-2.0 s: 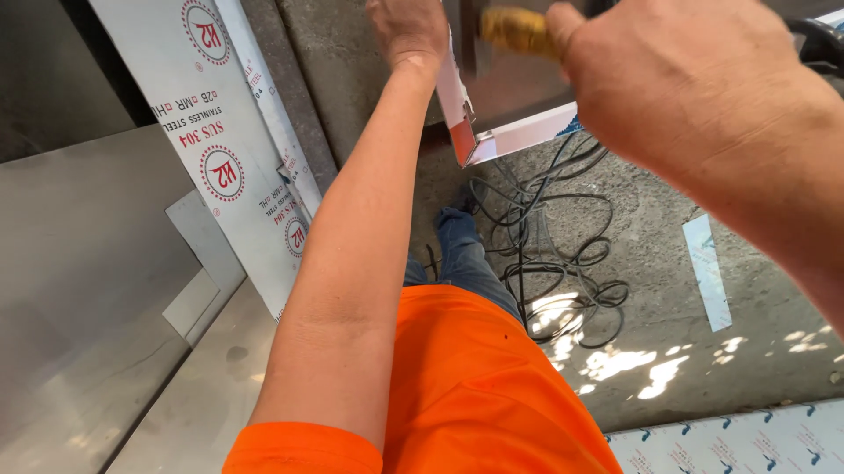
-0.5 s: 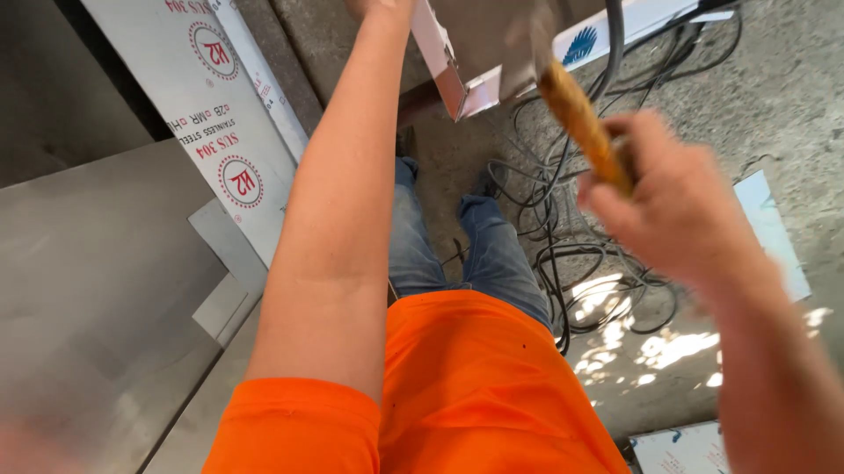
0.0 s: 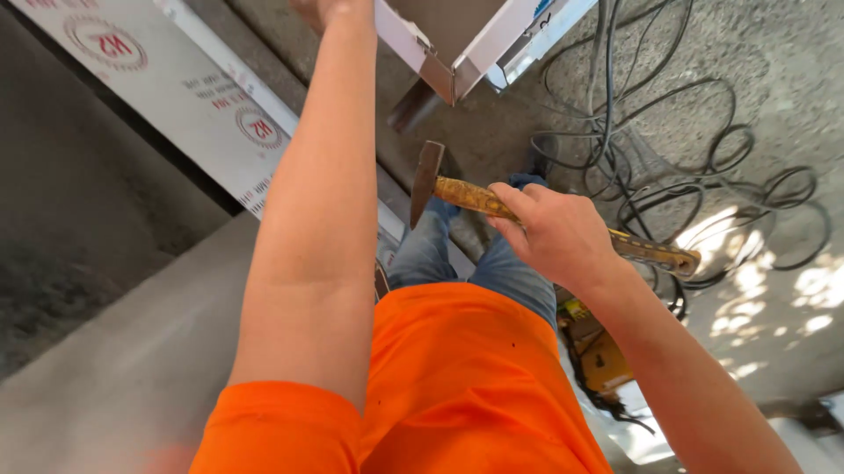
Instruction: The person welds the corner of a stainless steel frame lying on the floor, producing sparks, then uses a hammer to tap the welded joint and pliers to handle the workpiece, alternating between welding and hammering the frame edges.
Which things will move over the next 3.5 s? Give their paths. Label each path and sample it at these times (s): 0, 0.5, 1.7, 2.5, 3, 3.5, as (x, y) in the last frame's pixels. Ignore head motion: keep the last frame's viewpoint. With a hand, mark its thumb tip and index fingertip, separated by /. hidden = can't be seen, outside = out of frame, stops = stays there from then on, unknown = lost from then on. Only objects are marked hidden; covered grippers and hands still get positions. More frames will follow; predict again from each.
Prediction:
hammer with yellow handle: (527, 213) (496, 201) (518, 187) (561, 127) (520, 157) hidden
stainless steel frame panel with white edges: hidden hidden (465, 6) (446, 3) outside (463, 34)
right hand: (491, 225)/(493, 190) (461, 210)/(473, 178) (497, 200)/(502, 169) (543, 118)/(537, 107) (513, 159)/(517, 124) unknown

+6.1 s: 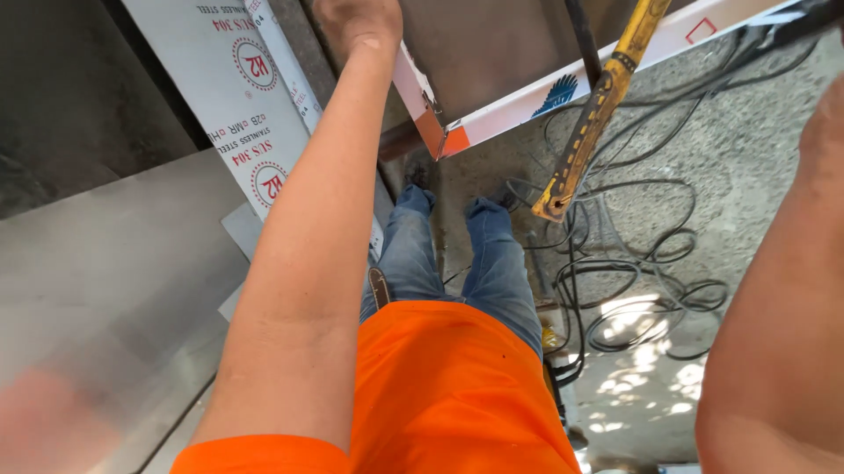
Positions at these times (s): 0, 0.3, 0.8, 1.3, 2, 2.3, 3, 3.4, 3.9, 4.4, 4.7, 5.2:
welding electrode holder with rod: hidden (760, 262) (540, 341) (526, 320) (520, 316) stops
stainless steel frame panel with white edges: (508, 53) (499, 53) (512, 41) (508, 47) (507, 46) (506, 44) (503, 40) (494, 31) (497, 34) stops
left hand: outside outside/(364, 11) outside/(374, 2) outside/(379, 10) outside/(377, 10) outside/(364, 2) outside/(362, 1) outside outside stops

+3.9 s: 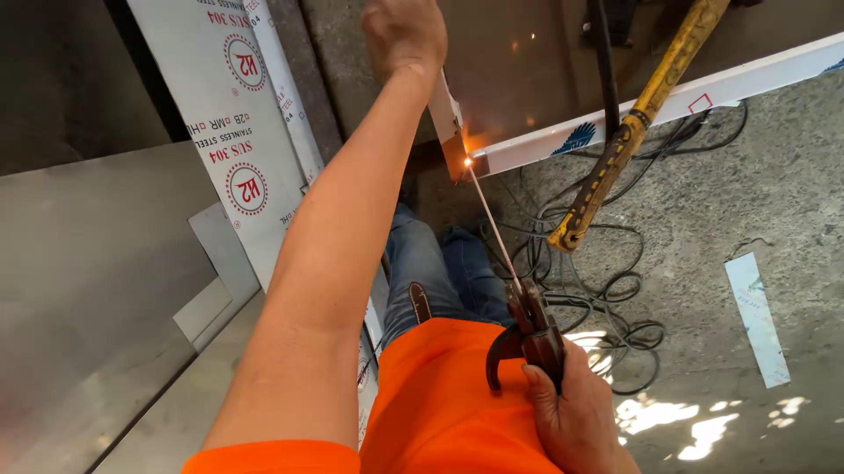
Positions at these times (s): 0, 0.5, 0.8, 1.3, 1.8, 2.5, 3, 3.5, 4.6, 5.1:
welding electrode holder with rod: (539, 340) (544, 339) (541, 337) (542, 335) (545, 336) (538, 335) (538, 335) (543, 339) (540, 337) (805, 185)
right hand: (530, 369)/(548, 345) (533, 372)/(549, 346) (530, 368)/(547, 343) (531, 365)/(546, 342) (533, 366)/(548, 345) (527, 365)/(544, 341) (527, 364)/(542, 343) (533, 367)/(548, 348) (531, 368)/(549, 347) (843, 175)/(805, 176)

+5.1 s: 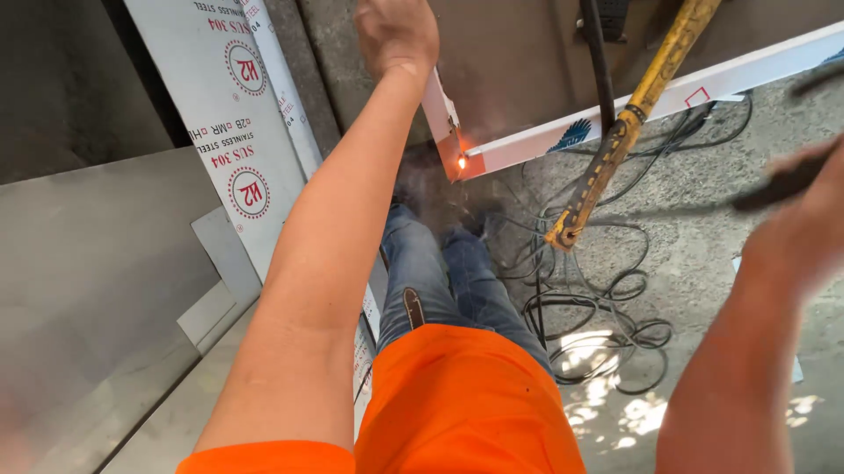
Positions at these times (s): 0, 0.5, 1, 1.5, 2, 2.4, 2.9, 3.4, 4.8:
hammer with yellow handle: (634, 112) (634, 112) (644, 103) (587, 231) (478, 225) (484, 245) (488, 252) (488, 228) (471, 244)
welding electrode holder with rod: (798, 178) (827, 66) (831, 72) hidden hidden hidden hidden hidden hidden
stainless steel frame panel with white edges: (521, 66) (523, 53) (521, 54) (512, 85) (516, 88) (514, 93) (518, 82) (511, 89) (501, 74)
left hand: outside/(403, 7) outside outside (435, 0)/(406, 9) (447, 7)/(414, 11) (441, 8)/(413, 12) outside outside/(404, 1) outside
right hand: (836, 168)/(798, 169) (781, 80)/(824, 69) (655, 93)/(680, 99) (559, 217)/(560, 221) (455, 245)/(471, 253) (458, 251)/(471, 260) (462, 254)/(473, 268) (466, 238)/(480, 252) (463, 254)/(477, 266)

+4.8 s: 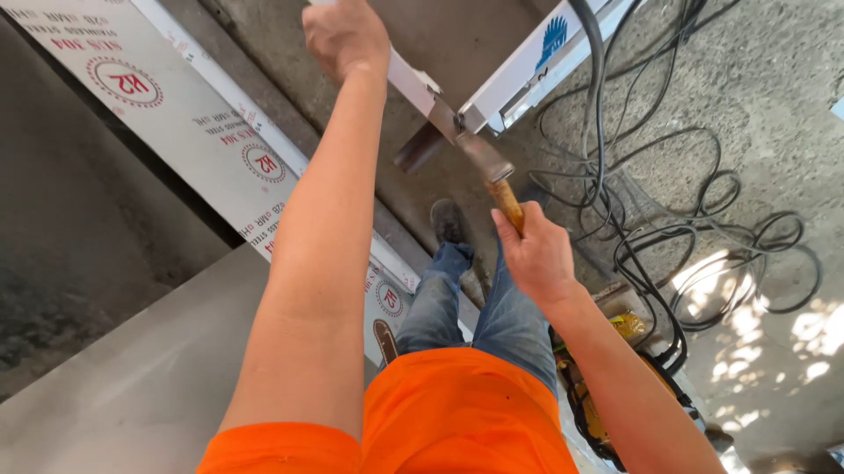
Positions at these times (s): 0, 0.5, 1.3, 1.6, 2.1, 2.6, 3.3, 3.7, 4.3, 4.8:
hammer with yellow handle: (508, 204) (537, 222) (465, 233) (436, 214) (503, 207) (518, 187) (529, 185) (507, 179) (507, 175) (509, 164)
stainless steel frame panel with white edges: (462, 37) (457, 33) (436, 54) (437, 50) (459, 45) (465, 41) (475, 36) (471, 25) (470, 25) (468, 6)
left hand: outside/(336, 6) outside/(327, 11) outside/(312, 8) outside/(323, 13) outside/(325, 8) unknown
right hand: (500, 211)/(519, 217) (523, 220)/(516, 206) (477, 233)/(486, 186) (460, 223)/(479, 139) (490, 211)/(503, 211) (490, 197)/(512, 205) (494, 186)/(508, 197) (481, 185)/(509, 188) (485, 173)/(500, 168) (490, 170)/(508, 163)

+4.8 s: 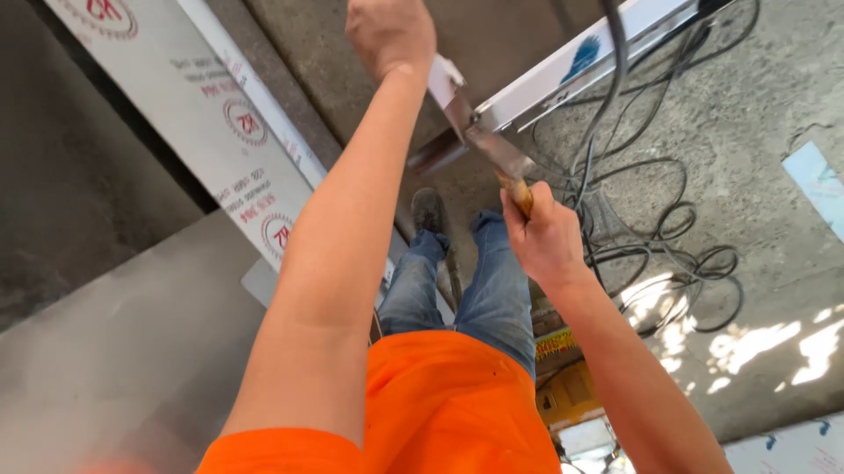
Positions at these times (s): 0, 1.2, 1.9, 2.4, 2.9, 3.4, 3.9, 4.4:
hammer with yellow handle: (520, 195) (628, 28) stops
welding electrode holder with rod: hidden hidden (571, 323) (557, 312) (554, 307) (552, 307) (556, 308) (562, 311)
stainless steel frame panel with white edges: (508, 37) (490, 51) (504, 47) stops
left hand: outside/(386, 14) (381, 22)/(375, 40) (384, 22)/(382, 39) outside/(381, 23) outside/(377, 25) outside/(381, 23) outside/(383, 29) outside/(378, 20)

